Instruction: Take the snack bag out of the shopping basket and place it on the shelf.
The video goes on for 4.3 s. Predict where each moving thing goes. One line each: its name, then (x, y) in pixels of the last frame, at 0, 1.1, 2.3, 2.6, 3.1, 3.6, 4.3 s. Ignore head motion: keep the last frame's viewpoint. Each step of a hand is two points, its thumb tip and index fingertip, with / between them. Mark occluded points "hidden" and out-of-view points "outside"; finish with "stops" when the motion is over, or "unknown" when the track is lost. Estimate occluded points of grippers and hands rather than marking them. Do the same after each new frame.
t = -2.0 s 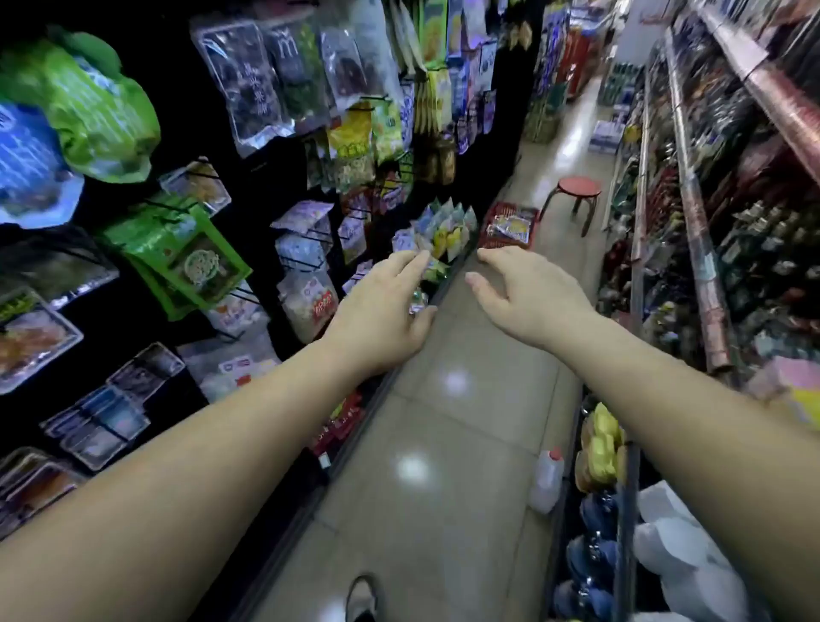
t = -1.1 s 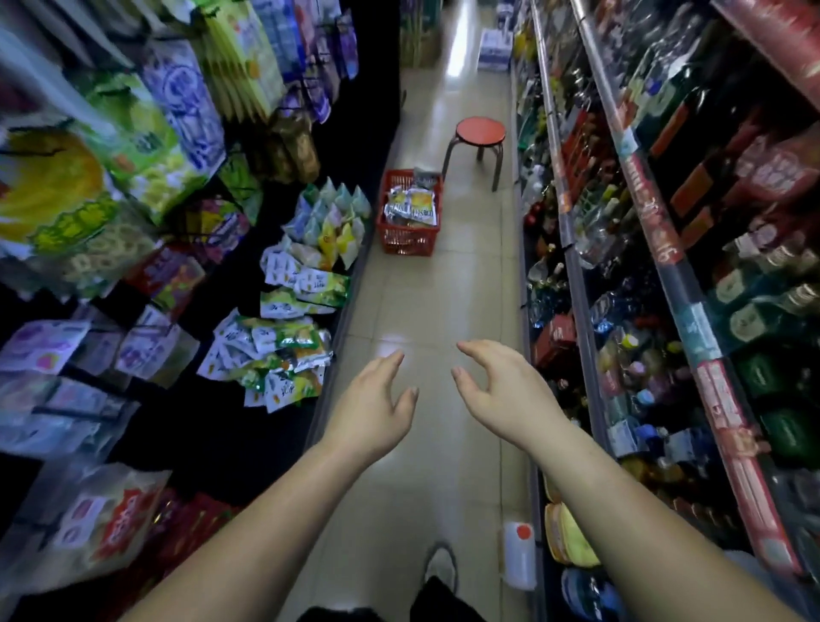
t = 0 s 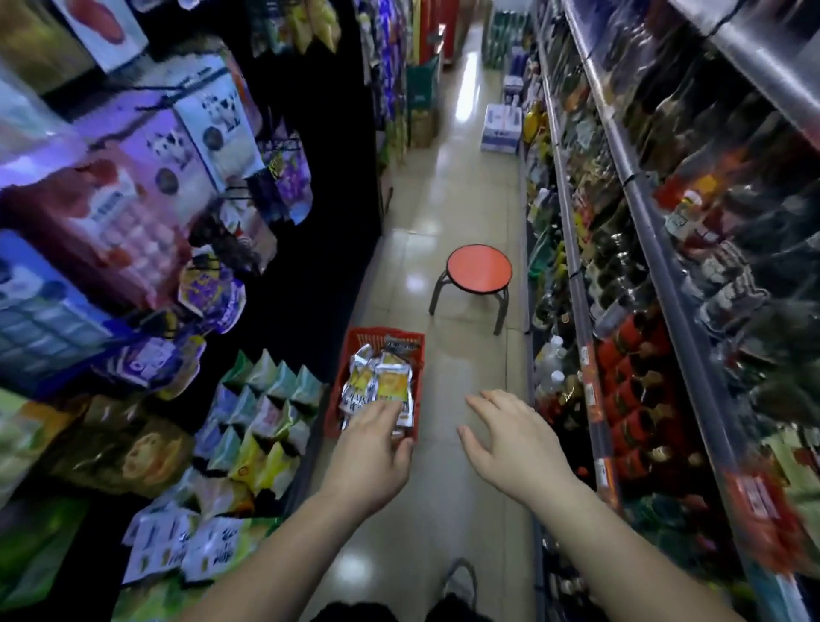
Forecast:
left hand: (408, 439)/(399, 400) (389, 214)/(371, 218) (376, 273)/(364, 286) (380, 288)/(372, 299) (377, 329)/(368, 340) (403, 335)/(399, 337) (376, 369)/(376, 370)
right hand: (464, 429)/(473, 408) (394, 184)/(383, 180) (359, 261)/(353, 269) (364, 278)/(360, 285) (364, 321)/(358, 330) (376, 316)/(369, 324) (379, 356)/(362, 364)

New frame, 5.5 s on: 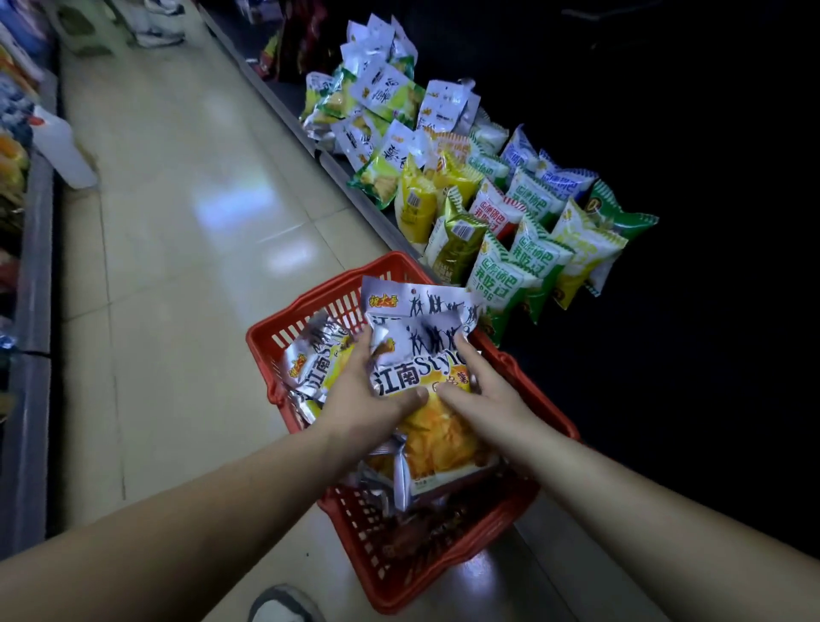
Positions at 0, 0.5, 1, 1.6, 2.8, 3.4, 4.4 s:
bunch of silver-yellow snack bags: (423, 391) (759, 506) outside outside stops
bunch of silver-yellow snack bags: (320, 365) (320, 365) (320, 365) (320, 365) (410, 389) (411, 394) (434, 283)
left hand: (431, 387)/(372, 318) (720, 498)/(727, 353) outside outside/(801, 511) (388, 387)/(372, 364) (402, 394)/(383, 421) (458, 324)/(438, 272)
right hand: (431, 380)/(450, 329) (782, 490)/(808, 413) outside outside (453, 387)/(463, 393) (441, 395)/(463, 402) (478, 347)/(490, 306)

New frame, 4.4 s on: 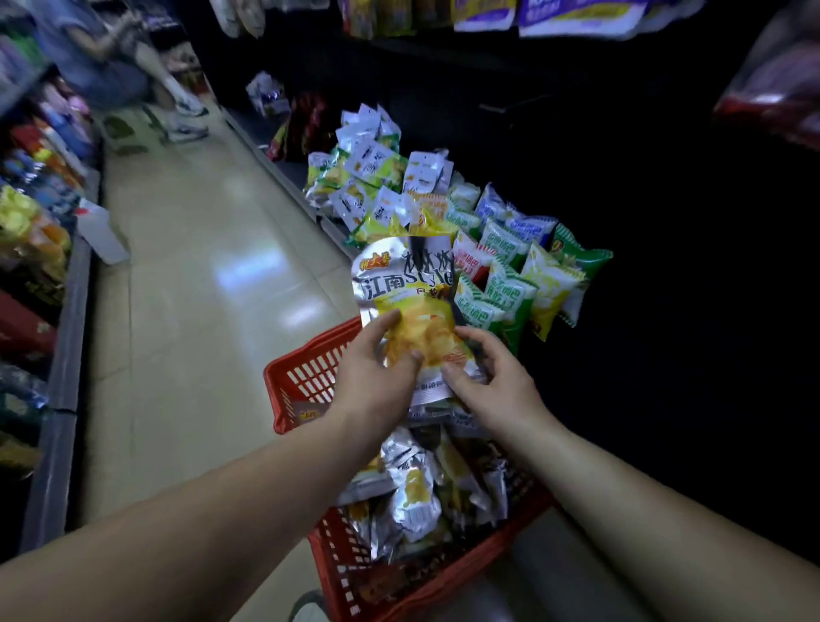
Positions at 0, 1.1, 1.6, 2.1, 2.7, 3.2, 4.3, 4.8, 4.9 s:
bunch of silver-yellow snack bags: (416, 321) (801, 542) (778, 504) stops
silver-yellow snack bag: hidden hidden hidden (370, 414) (399, 426) (372, 444) outside outside outside
silver-yellow snack bag: hidden hidden hidden (411, 382) (411, 382) (409, 379) outside hidden hidden
left hand: (417, 348)/(400, 306) outside (516, 485)/(506, 462) (418, 421)/(374, 413) (417, 411)/(379, 404) (378, 429)/(362, 417) (806, 444)/(777, 448) outside outside
right hand: (441, 369)/(449, 333) outside (531, 419)/(533, 412) (421, 431)/(440, 413) (402, 454)/(405, 430) (414, 405)/(421, 380) outside outside outside

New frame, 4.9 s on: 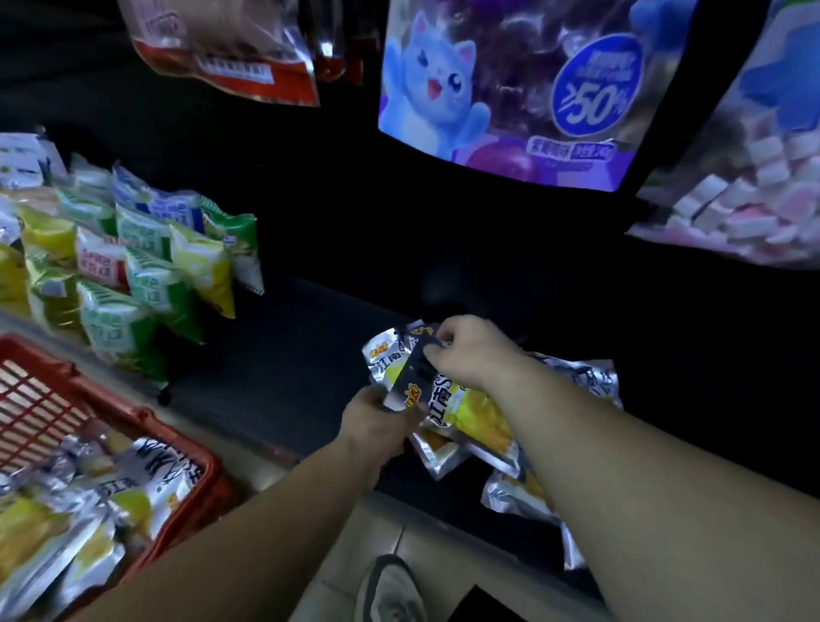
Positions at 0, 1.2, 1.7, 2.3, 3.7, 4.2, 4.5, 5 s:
bunch of silver-yellow snack bags: (70, 519) (29, 520) (53, 508) (34, 483) (456, 306) (520, 392) (517, 368) (517, 368)
left hand: (430, 403)/(406, 394) (44, 510)/outside (70, 511)/outside (39, 488)/outside (484, 336)/(428, 276) (503, 435)/(486, 387) (348, 440)/(350, 414) (15, 558)/(21, 542)
right hand: (428, 345)/(437, 352) (41, 486)/(91, 444) (45, 527)/(67, 460) (38, 476)/(34, 424) (481, 323)/(480, 244) (520, 427)/(519, 388) (417, 408)/(415, 377) (29, 520)/(53, 496)

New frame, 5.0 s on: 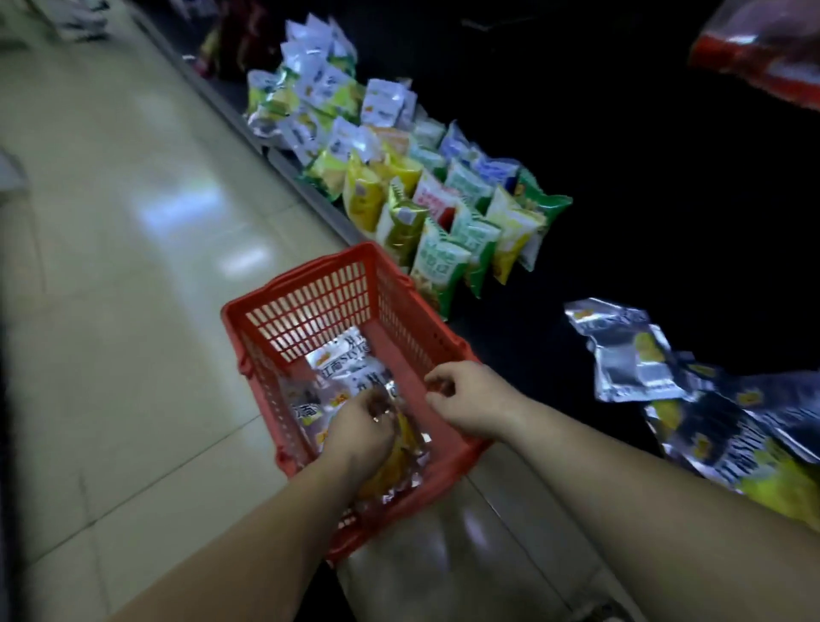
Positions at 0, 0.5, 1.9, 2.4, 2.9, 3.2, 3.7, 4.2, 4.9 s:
bunch of silver-yellow snack bags: (359, 417) (359, 417) (381, 403) (368, 385) (384, 412) (383, 409) (382, 394) stops
left hand: (389, 412)/(393, 403) (365, 427)/(346, 353) (324, 339)/(313, 332) (335, 314)/(340, 286) (375, 388)/(329, 364) (365, 405)/(354, 388) (350, 359)/(344, 358) (353, 368)/(342, 360) (375, 375)/(351, 347)
right hand: (424, 395)/(424, 382) (389, 407)/(399, 353) (394, 406)/(406, 356) (398, 400)/(415, 336) (387, 408)/(398, 363) (390, 409)/(399, 360) (388, 400)/(401, 352) (382, 394)/(402, 351) (379, 388)/(401, 350)

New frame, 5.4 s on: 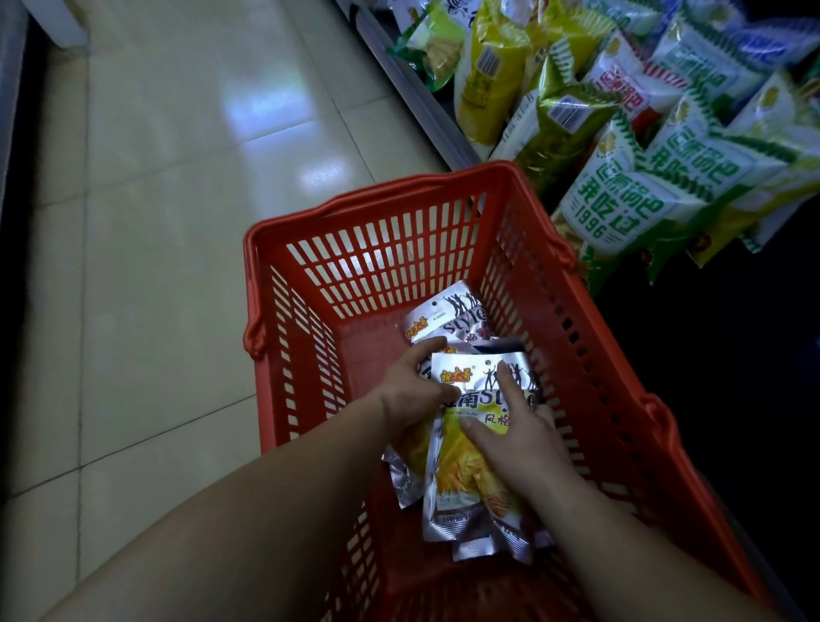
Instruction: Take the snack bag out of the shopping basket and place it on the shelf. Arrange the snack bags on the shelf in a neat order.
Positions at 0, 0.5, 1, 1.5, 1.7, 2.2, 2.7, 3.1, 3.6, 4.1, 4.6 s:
red plastic shopping basket: (461, 417) (461, 417) (461, 417) (461, 417) (461, 417) (461, 417) (461, 417) (461, 417) (510, 474) (404, 463) (380, 465)
bunch of silver-yellow snack bags: (471, 430) (477, 424) (521, 404) hidden hidden hidden outside outside stops
left hand: (460, 393)/(452, 338) (472, 374)/(474, 322) (531, 306)/(559, 198) unknown
right hand: (462, 412)/(505, 357) (469, 406)/(508, 351) (544, 437)/(646, 257) unknown

